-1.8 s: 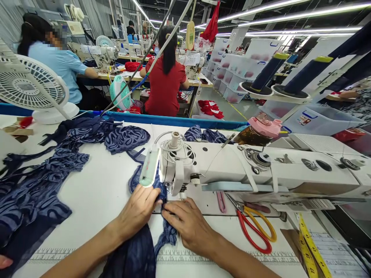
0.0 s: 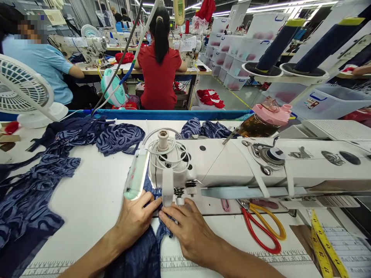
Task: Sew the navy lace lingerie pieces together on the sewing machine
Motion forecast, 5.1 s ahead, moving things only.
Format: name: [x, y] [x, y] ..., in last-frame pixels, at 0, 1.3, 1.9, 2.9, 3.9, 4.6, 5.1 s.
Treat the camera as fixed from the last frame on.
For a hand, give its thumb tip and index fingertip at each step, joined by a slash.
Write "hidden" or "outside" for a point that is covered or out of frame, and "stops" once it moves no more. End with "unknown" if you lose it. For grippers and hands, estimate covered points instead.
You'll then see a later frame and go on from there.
navy lace lingerie piece: [150, 230] [148, 225] [149, 223] [131, 194] [115, 187] [122, 203] [122, 200]
left hand: [151, 202]/[162, 198] [151, 199]/[158, 201] [154, 201]/[162, 198] [141, 210]/[144, 200] [148, 197]/[154, 198] [153, 207]/[162, 202] [150, 208]/[164, 200]
right hand: [176, 232]/[160, 215] [175, 223]/[160, 208] [174, 233]/[159, 220] [167, 221]/[160, 208] [165, 223]/[160, 207] [168, 226]/[163, 211] [171, 227]/[164, 212]

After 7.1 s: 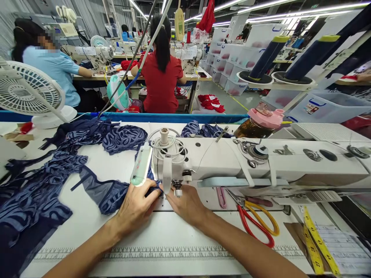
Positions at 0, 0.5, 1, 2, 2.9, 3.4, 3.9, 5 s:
left hand: [154, 195]/[160, 192] [159, 189]/[154, 188] [157, 185]/[158, 188] [158, 187]/[161, 189] [158, 188]/[161, 189] [159, 189]/[161, 190] [160, 189]/[162, 189] [155, 197]/[164, 194]
right hand: [172, 192]/[166, 191] [170, 188]/[168, 191] [173, 191]/[174, 195] [173, 198]/[165, 194] [173, 196]/[163, 194] [173, 200]/[163, 196] [174, 198]/[162, 196] [177, 197]/[164, 194]

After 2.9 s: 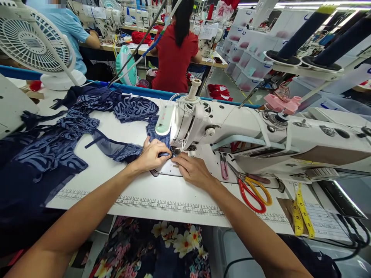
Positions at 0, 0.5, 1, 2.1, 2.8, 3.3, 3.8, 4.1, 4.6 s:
left hand: [168, 155]/[170, 157] [169, 156]/[171, 157] [170, 156]/[171, 158] [166, 161]/[174, 161] [163, 162]/[173, 161] [165, 159]/[173, 158] [167, 155]/[172, 155] stops
right hand: [182, 164]/[172, 161] [182, 166]/[173, 163] [183, 165]/[172, 163] [186, 164]/[174, 160] [182, 165]/[175, 156] [183, 167]/[178, 167] [191, 162]/[188, 160] [196, 156]/[190, 155] [192, 158]/[185, 159]

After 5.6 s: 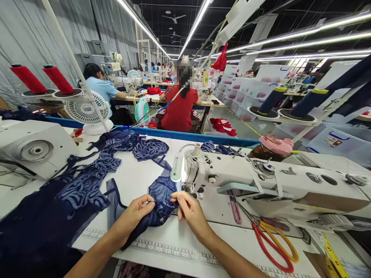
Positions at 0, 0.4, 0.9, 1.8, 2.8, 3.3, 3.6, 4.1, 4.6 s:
navy lace lingerie piece: [152, 207] [151, 216] [165, 233] [179, 241] [161, 231] [163, 236] [166, 236] [165, 235] [167, 233]
left hand: [157, 200]/[153, 208] [161, 228]/[163, 214] [171, 214]/[178, 206] [179, 224]/[179, 221] [163, 196]/[161, 194] [158, 219]/[159, 202] [160, 216]/[164, 216] [161, 216]/[166, 215] [165, 224]/[170, 224]
right hand: [178, 196]/[173, 201] [170, 226]/[161, 208] [185, 231]/[179, 234] [197, 217]/[188, 218] [175, 274]/[163, 266] [174, 217]/[167, 217] [177, 216]/[172, 218] [173, 212]/[171, 219] [174, 201]/[175, 209]

